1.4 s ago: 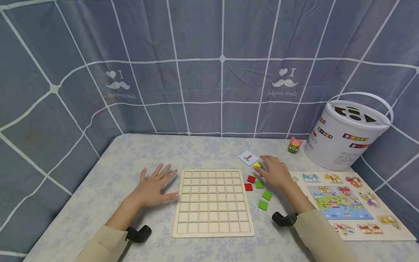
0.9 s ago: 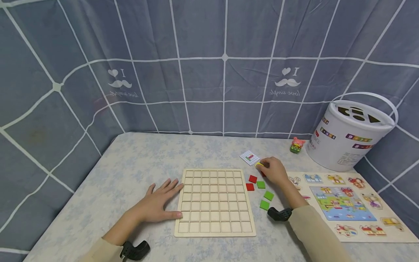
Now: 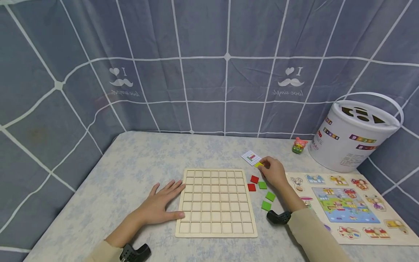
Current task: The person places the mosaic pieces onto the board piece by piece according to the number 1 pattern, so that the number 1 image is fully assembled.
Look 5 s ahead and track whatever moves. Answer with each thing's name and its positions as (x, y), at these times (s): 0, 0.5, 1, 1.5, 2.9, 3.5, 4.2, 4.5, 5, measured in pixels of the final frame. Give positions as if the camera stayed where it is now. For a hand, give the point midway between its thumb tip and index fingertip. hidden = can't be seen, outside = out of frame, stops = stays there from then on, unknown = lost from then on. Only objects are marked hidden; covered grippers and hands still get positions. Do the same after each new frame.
yellow triangular mosaic tile: (259, 164) (259, 163) (256, 165) (245, 168) (217, 178) (212, 179) (208, 182) stops
right hand: (258, 165) (258, 164) (253, 166) (243, 169) (216, 178) (208, 178) (202, 180) stops

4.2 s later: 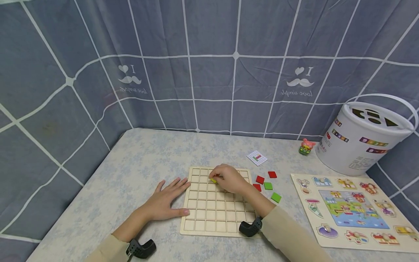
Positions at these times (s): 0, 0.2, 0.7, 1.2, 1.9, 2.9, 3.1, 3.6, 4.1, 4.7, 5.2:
right hand: (208, 179) (207, 180) (206, 181) (206, 180) (210, 178) (240, 175) (248, 172) (269, 168) (269, 174) (270, 173) (266, 172)

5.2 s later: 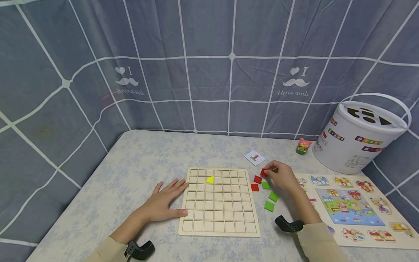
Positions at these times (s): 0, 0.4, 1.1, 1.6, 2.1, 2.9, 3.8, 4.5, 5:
red square mosaic tile: (264, 173) (255, 173) (239, 178) (228, 180) (220, 180) stops
right hand: (264, 171) (253, 172) (236, 177) (225, 178) (216, 179) (215, 179) (214, 181) (215, 180) (226, 178)

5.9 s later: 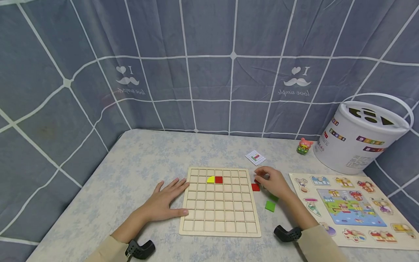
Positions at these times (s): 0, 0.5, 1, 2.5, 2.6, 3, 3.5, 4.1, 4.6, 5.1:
red square mosaic tile: (259, 179) (259, 178) (259, 178) (250, 180) (249, 180) (242, 182) (233, 184) (222, 186) stops
right hand: (253, 175) (255, 178) (254, 179) (247, 178) (245, 178) (239, 180) (230, 183) (218, 186) stops

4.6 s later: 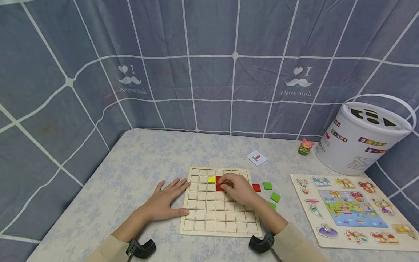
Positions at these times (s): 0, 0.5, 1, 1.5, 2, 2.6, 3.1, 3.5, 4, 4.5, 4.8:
right hand: (217, 186) (217, 188) (216, 189) (216, 189) (216, 189) (223, 190) (236, 190) (247, 187) (254, 187) stops

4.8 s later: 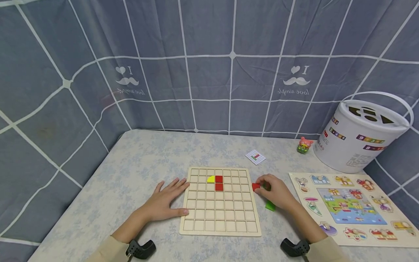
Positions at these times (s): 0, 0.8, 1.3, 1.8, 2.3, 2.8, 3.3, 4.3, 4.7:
red square mosaic tile: (256, 186) (257, 187) (255, 186) (248, 188) (237, 190) (227, 191) (220, 193) stops
right hand: (253, 188) (254, 188) (252, 187) (245, 189) (234, 190) (224, 192) (217, 194) stops

